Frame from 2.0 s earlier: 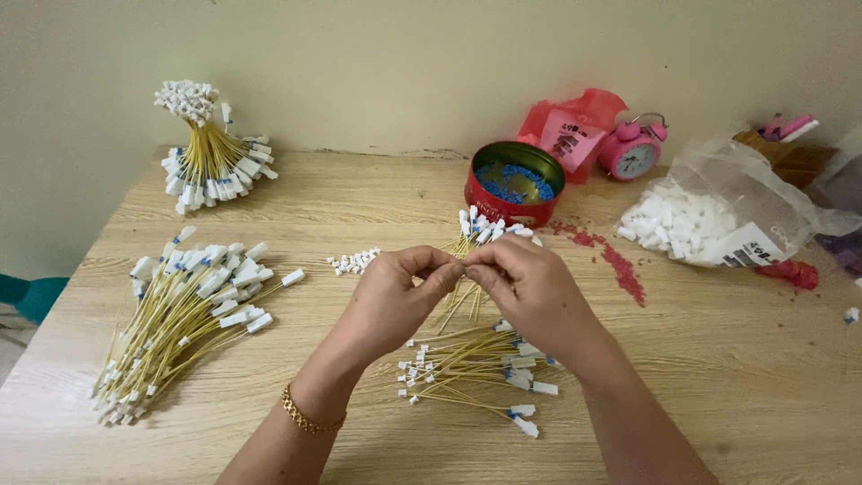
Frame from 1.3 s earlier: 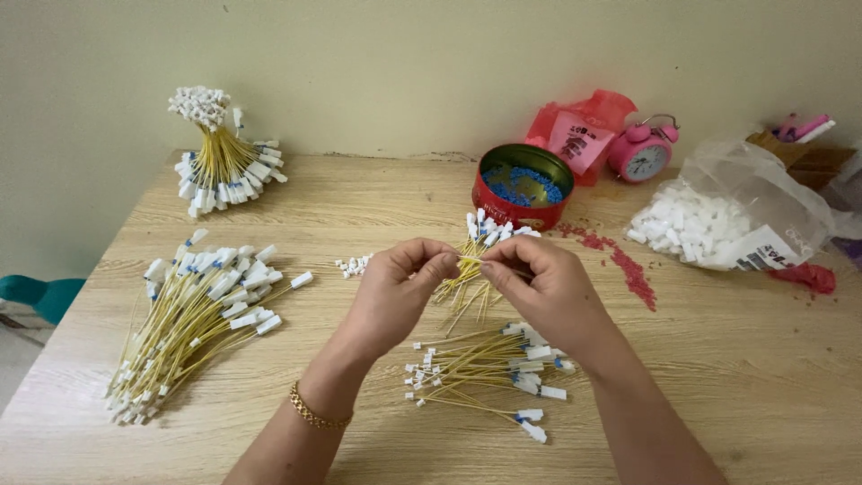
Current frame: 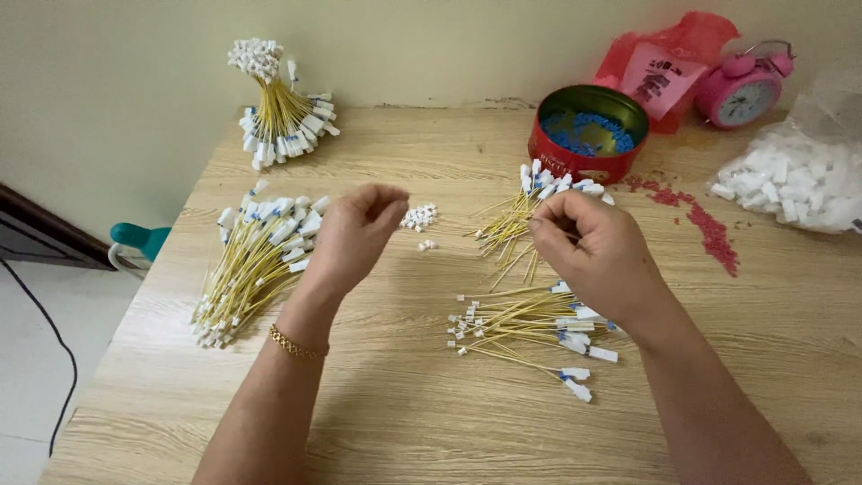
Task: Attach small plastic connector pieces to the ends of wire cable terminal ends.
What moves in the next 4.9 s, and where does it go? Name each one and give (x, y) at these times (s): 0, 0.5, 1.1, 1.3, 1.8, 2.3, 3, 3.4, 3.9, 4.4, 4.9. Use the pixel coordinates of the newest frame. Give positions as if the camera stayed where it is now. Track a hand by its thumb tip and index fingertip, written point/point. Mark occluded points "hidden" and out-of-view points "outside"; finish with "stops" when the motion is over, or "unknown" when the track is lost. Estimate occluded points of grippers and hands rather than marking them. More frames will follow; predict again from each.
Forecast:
yellow wire with white and blue terminal: (531, 220) (527, 224) (511, 243) (512, 246) (514, 248) (513, 250) (513, 253) (513, 252) (508, 246) stops
left hand: (403, 204)/(405, 199) (420, 244)/(410, 246) (485, 245)/(493, 238) (488, 247)/(495, 242) (487, 249)/(497, 242) (489, 252)/(497, 245) (488, 252)/(498, 245) (487, 252)/(497, 245) (484, 246)/(494, 240) (488, 245)/(496, 238) (482, 242)/(489, 236)
right hand: (535, 228)/(537, 231) (531, 230)/(535, 237) (520, 248)/(523, 258) (520, 252)/(525, 258) (520, 252)/(525, 261) (518, 256)/(527, 263) (517, 259)/(525, 258) (518, 253)/(524, 261) (520, 245)/(522, 253) (515, 244)/(520, 253) (521, 239)/(521, 249)

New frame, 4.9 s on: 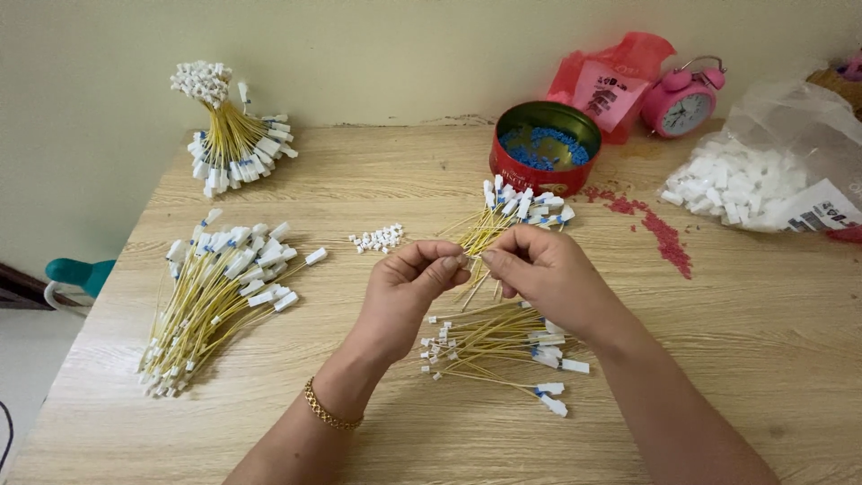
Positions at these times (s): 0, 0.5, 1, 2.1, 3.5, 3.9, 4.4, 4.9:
yellow wire with white and blue terminal: hidden hidden hidden hidden (514, 264) (512, 214) (509, 229) (510, 211)
left hand: (450, 260)/(457, 253) (453, 262)/(461, 254) (458, 265)/(467, 256) (458, 267)/(468, 259) (463, 306)/(469, 299) (484, 239)/(475, 203) (491, 240)/(496, 239) (453, 224)/(457, 231)
right hand: (487, 255)/(489, 265) (486, 256)/(488, 270) (485, 256)/(485, 269) (482, 264)/(488, 277) (527, 256)/(528, 243) (544, 212)/(550, 201) (530, 241)/(526, 208) (574, 206)/(579, 186)

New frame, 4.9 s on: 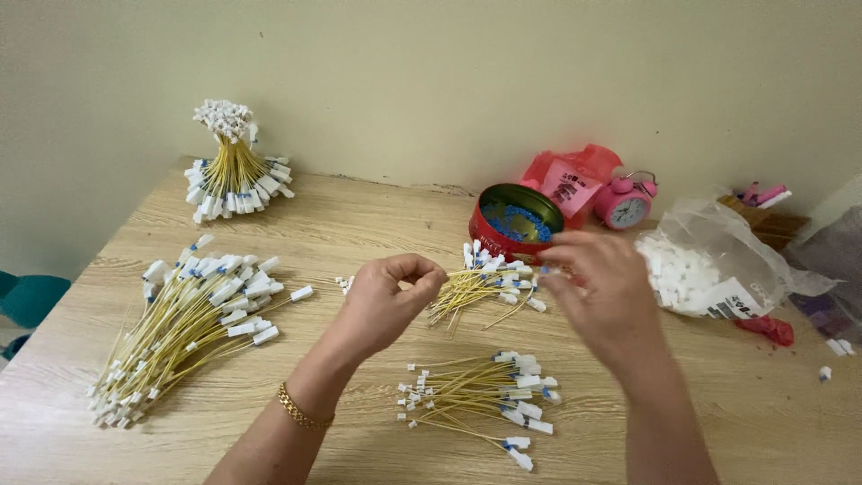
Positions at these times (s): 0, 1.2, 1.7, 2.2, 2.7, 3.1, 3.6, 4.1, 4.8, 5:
yellow wire with white and blue terminal: (490, 271) (459, 282) (462, 286) (466, 283) (458, 284) (456, 293) (450, 295) stops
small white plastic connector: hidden hidden hidden hidden hidden (382, 282) (433, 283) (438, 291) (443, 297) (441, 298)
left hand: (441, 277)/(442, 284) (449, 278)/(458, 282) (448, 282)/(456, 285) (367, 268)/(374, 263) (369, 312)/(365, 307) (380, 291)/(377, 290) (421, 281)/(433, 283) (424, 285)/(441, 290) (431, 292)/(445, 295) (429, 294)/(445, 299)
right hand: (543, 272)/(548, 257) (466, 288)/(466, 289) (470, 288)/(469, 294) (469, 288)/(471, 296) (463, 286)/(466, 296) (459, 294)/(463, 303) (459, 297)/(460, 303) (461, 297)/(464, 300) (454, 300)/(460, 306) (452, 299)/(458, 305)

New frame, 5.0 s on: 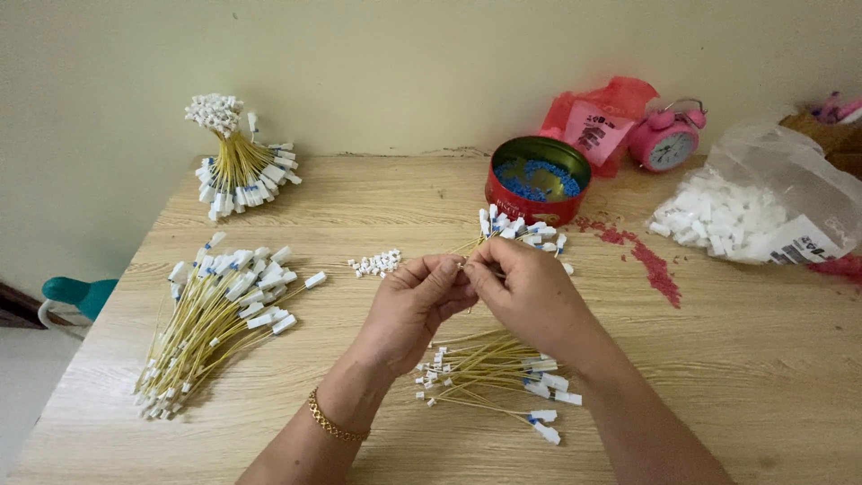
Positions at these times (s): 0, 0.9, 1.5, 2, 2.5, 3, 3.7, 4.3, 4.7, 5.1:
yellow wire with white and blue terminal: hidden (536, 256) (513, 259) (480, 260) (477, 251) (475, 254) (479, 255) (474, 263) stops
left hand: (447, 262)/(464, 266) (469, 294)/(466, 284) (498, 270)/(502, 273) (474, 264)/(479, 268) (453, 251)/(468, 252) (457, 255)/(469, 256) (379, 247)/(382, 237) (398, 283)/(392, 282) (436, 265)/(443, 258) (445, 271)/(454, 262)
right hand: (469, 267)/(477, 271) (555, 266)/(562, 263) (541, 268)/(547, 247) (486, 269)/(486, 246) (490, 256)/(493, 262) (490, 255)/(488, 263) (482, 260)/(486, 265) (479, 265)/(486, 273) stops

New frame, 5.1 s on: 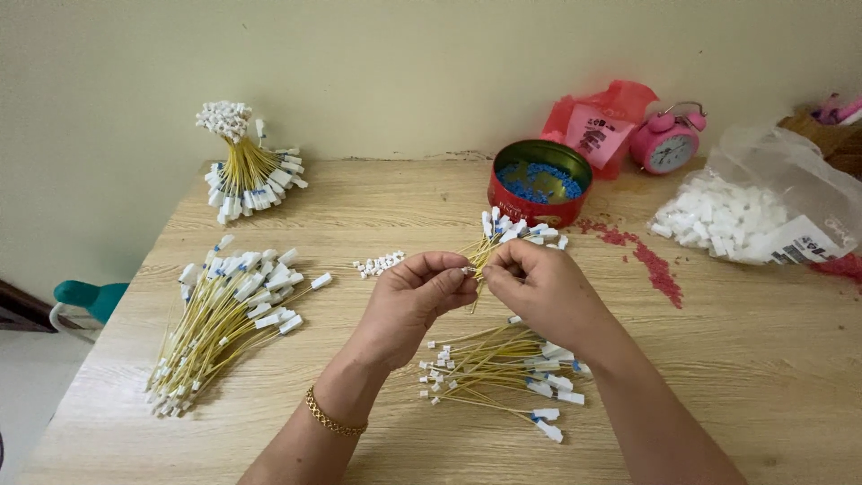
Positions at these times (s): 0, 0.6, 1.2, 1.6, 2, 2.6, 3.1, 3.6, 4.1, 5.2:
yellow wire with white and blue terminal: hidden hidden hidden (558, 258) (558, 258) (554, 271) (559, 257) (528, 301) (473, 286) (466, 277)
left hand: (455, 273)/(464, 264) (455, 272)/(464, 264) (462, 276)/(470, 271) (457, 277)/(465, 271) (462, 283)/(469, 277) (448, 330)/(448, 316) (497, 300)/(493, 270) (510, 309)/(511, 306) (470, 287)/(471, 295) (455, 278)/(462, 273)
right hand: (488, 270)/(494, 279) (486, 275)/(493, 280) (482, 278)/(490, 283) (476, 274)/(479, 281) (478, 281)/(486, 290) (577, 250)/(568, 230) (583, 267)/(587, 262) (551, 306)/(551, 285) (481, 286)/(482, 280) (481, 278)/(481, 288)

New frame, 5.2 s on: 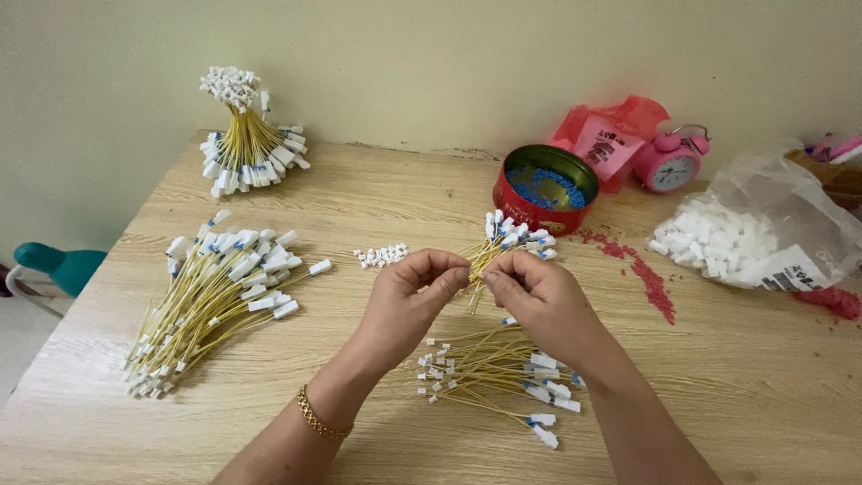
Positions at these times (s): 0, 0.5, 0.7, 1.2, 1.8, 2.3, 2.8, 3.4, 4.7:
yellow wire with white and blue terminal: (477, 272) (477, 280) (470, 279) (488, 272) (498, 268) (486, 275) (487, 276) (485, 281) (480, 284)
left hand: (461, 273)/(468, 269) (465, 276)/(468, 280) (463, 278)/(466, 283) (345, 253)/(354, 241) (397, 240)/(404, 235) (458, 269)/(467, 266) (457, 264)/(471, 270) (463, 270)/(472, 274) (458, 271)/(466, 280)

